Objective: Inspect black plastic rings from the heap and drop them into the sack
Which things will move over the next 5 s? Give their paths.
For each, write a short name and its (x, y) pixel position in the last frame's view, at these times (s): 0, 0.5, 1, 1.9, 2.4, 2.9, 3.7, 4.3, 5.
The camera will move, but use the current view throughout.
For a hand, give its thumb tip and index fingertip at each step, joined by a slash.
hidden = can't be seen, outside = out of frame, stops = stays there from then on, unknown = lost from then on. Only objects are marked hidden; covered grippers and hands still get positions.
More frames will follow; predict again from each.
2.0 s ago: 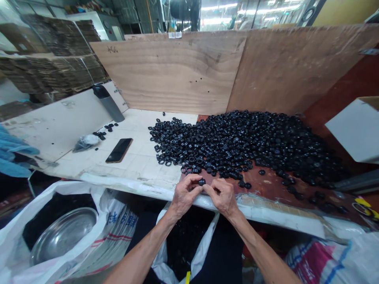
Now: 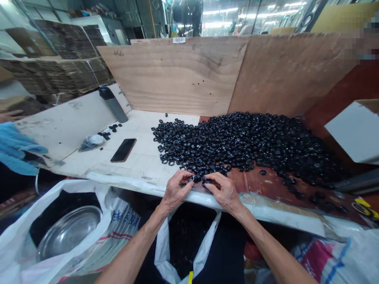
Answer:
black plastic ring: (205, 182) (190, 175) (191, 177) (188, 176) (186, 178) (185, 180) (178, 221) hidden hidden
left hand: (192, 183)/(194, 177) (189, 178)/(187, 173) (190, 180)/(190, 175) (189, 181)/(189, 177) unknown
right hand: (209, 183)/(205, 179) (194, 176)/(192, 173) (194, 176)/(193, 172) unknown

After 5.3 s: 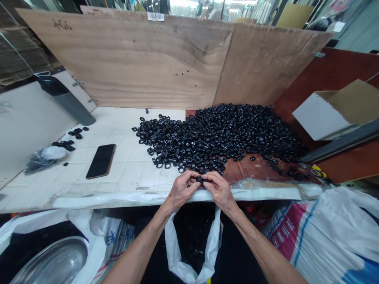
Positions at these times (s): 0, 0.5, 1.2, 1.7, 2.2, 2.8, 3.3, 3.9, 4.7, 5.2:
black plastic ring: (200, 180) (199, 179) (197, 178) (197, 179) (196, 178) (196, 179) (197, 179) (204, 199) hidden hidden
black plastic ring: hidden hidden hidden hidden hidden hidden hidden hidden (206, 179) (197, 175)
left hand: (199, 182)/(200, 177) (199, 182)/(198, 176) (199, 183)/(198, 177) (197, 182)/(197, 176) (197, 182)/(196, 176) (196, 182)/(197, 177) (197, 182)/(197, 178) (197, 204)/(207, 197) (195, 179)/(194, 173) (194, 179)/(194, 173)
right hand: (206, 182)/(202, 179) (204, 182)/(201, 177) (202, 180)/(200, 176) (203, 181)/(198, 178) (200, 179)/(197, 178) (201, 180)/(198, 179) (200, 183)/(198, 179) (205, 197)/(209, 201) (208, 181)/(206, 178) (200, 180)/(199, 171)

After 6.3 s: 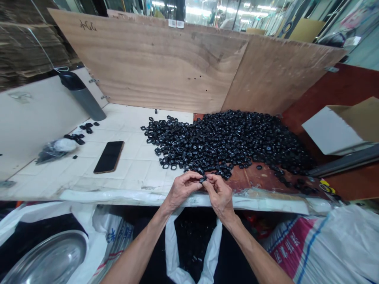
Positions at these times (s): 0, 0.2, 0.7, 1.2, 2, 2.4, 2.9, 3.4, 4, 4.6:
black plastic ring: (203, 180) (203, 181) (203, 182) (203, 182) (205, 203) (203, 207) (204, 214) hidden hidden hidden
left hand: (201, 185)/(202, 178) (202, 185)/(202, 178) (202, 186)/(203, 179) (203, 186)/(203, 179) (204, 206)/(207, 200) (204, 212)/(204, 205) (200, 219)/(206, 212) (189, 184)/(186, 180) (201, 186)/(204, 179) (203, 187)/(200, 179)
right hand: (205, 183)/(206, 177) (206, 185)/(204, 180) (207, 187)/(204, 188) (207, 187)/(205, 190) unknown

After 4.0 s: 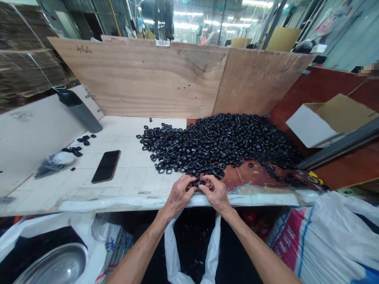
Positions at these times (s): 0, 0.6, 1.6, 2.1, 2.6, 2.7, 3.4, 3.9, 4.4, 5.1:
black plastic ring: (201, 183) (195, 183) stops
right hand: (202, 186)/(202, 181) (200, 186)/(197, 182) (199, 186)/(196, 186) (197, 185)/(193, 184) (196, 183)/(198, 194) (198, 181)/(200, 194) (194, 180)/(195, 184) (195, 182)/(192, 181) (197, 183)/(195, 182) (197, 186)/(196, 185)

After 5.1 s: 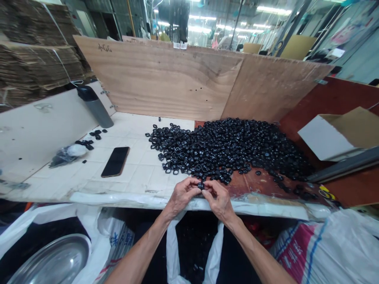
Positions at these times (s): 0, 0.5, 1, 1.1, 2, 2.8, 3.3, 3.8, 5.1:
black plastic ring: (201, 185) (202, 197) (202, 204) (203, 203) hidden hidden hidden hidden hidden
left hand: (202, 189)/(201, 184) (203, 202)/(204, 196) (202, 209)/(202, 203) (202, 209)/(202, 202) (196, 196)/(196, 195) (200, 185)/(199, 180) (201, 186)/(200, 182) stops
right hand: (204, 190)/(203, 188) (205, 196)/(204, 201) (206, 203)/(204, 209) (205, 205)/(203, 205) (207, 193)/(210, 192) (203, 184)/(202, 179) (202, 184)/(202, 185) (204, 184)/(202, 187) (203, 186)/(201, 181)

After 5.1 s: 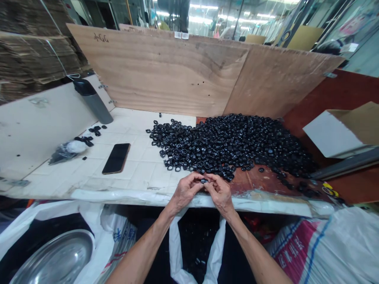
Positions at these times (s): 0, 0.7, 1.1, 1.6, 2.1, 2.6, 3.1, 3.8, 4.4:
black plastic ring: (203, 181) (203, 181) (204, 182) (203, 181) (203, 181) (205, 185) (205, 203) hidden hidden
left hand: (205, 184)/(206, 179) (205, 184)/(206, 179) (205, 184)/(206, 179) (205, 184)/(206, 179) (204, 183)/(205, 179) (205, 189)/(206, 184) (205, 208)/(206, 202) (203, 201)/(204, 193) (198, 185)/(198, 182)
right hand: (207, 183)/(205, 179) (207, 183)/(207, 186) (207, 182)/(205, 185) (209, 182)/(206, 179) (206, 187)/(206, 188) (209, 188)/(205, 187) (211, 204)/(208, 207) (218, 198)/(218, 199) (215, 185)/(211, 182)

